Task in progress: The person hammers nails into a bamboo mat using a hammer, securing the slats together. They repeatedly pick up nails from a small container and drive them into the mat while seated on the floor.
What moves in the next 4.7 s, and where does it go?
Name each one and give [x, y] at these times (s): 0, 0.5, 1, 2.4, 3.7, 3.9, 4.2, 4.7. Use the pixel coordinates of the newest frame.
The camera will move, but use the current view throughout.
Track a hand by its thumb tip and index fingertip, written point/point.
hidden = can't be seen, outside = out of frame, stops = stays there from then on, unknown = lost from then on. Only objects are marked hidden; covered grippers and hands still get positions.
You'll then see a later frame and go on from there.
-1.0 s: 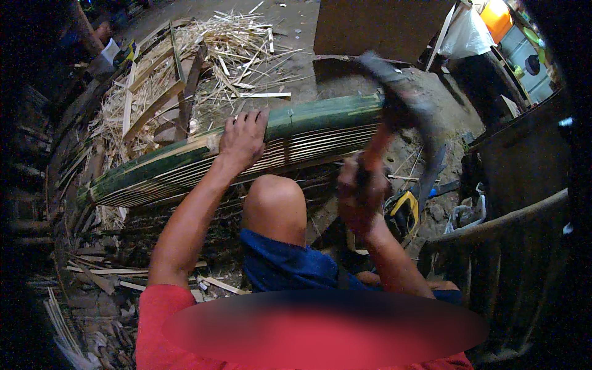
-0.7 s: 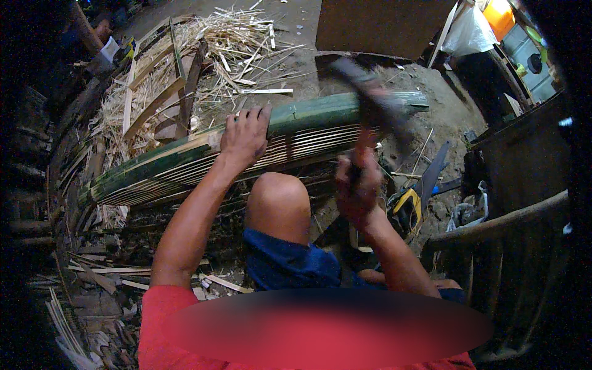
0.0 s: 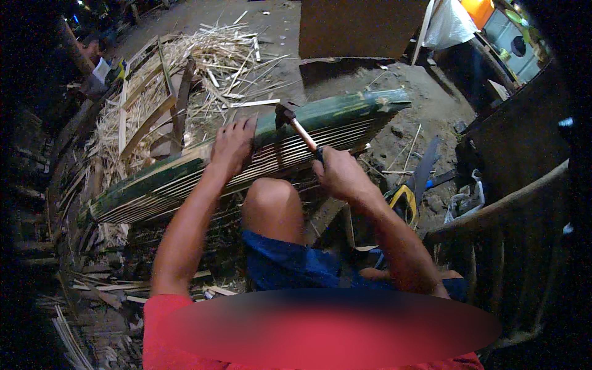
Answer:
claw hammer: [302, 132] [365, 158] [414, 172] [417, 90] [329, 153] [321, 149] [318, 150] [340, 146]
green bamboo slat mat: [259, 150] [295, 134] [349, 131] [351, 142] [309, 146] stops
left hand: [243, 148]/[250, 116] [272, 136]/[270, 106] [389, 115]/[380, 88] [358, 227]/[359, 219] [282, 135]/[287, 128] [280, 136]/[287, 126] [280, 137]/[285, 128] [248, 161]/[258, 126]
right hand: [315, 166]/[324, 160] [364, 193]/[368, 186] [407, 201]/[407, 196] [405, 113]/[402, 112] [341, 194]/[346, 181] [337, 191]/[344, 179] [334, 193]/[342, 181] [347, 190]/[354, 181]

